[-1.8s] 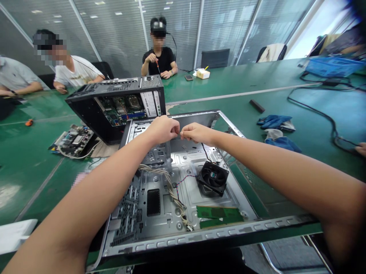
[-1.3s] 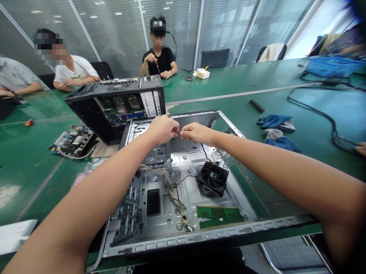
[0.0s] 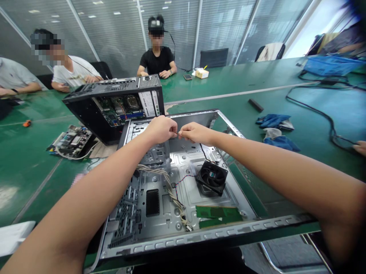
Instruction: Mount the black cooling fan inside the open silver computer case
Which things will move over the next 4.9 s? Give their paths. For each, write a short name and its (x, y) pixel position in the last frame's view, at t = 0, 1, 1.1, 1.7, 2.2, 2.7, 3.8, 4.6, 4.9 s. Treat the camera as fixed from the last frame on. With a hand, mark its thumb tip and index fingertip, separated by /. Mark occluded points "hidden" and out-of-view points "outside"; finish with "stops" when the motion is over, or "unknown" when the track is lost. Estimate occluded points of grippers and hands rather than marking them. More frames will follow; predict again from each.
right hand: (179, 135)/(181, 140) (179, 136)/(182, 138) (179, 136)/(182, 138) (179, 136)/(181, 138) (179, 135)/(182, 138) (179, 135)/(182, 137) (179, 129)/(182, 132) (179, 130)/(182, 132) (178, 128)/(180, 134)

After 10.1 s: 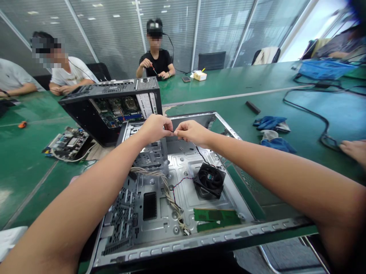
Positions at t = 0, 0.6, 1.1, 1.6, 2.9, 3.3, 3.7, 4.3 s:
right hand: (175, 135)/(177, 137) (174, 133)/(177, 134) (175, 133)/(179, 136) (175, 135)/(178, 137) (176, 135)/(178, 136) (175, 135)/(178, 136) (176, 134)/(178, 136) (180, 144)/(177, 142)

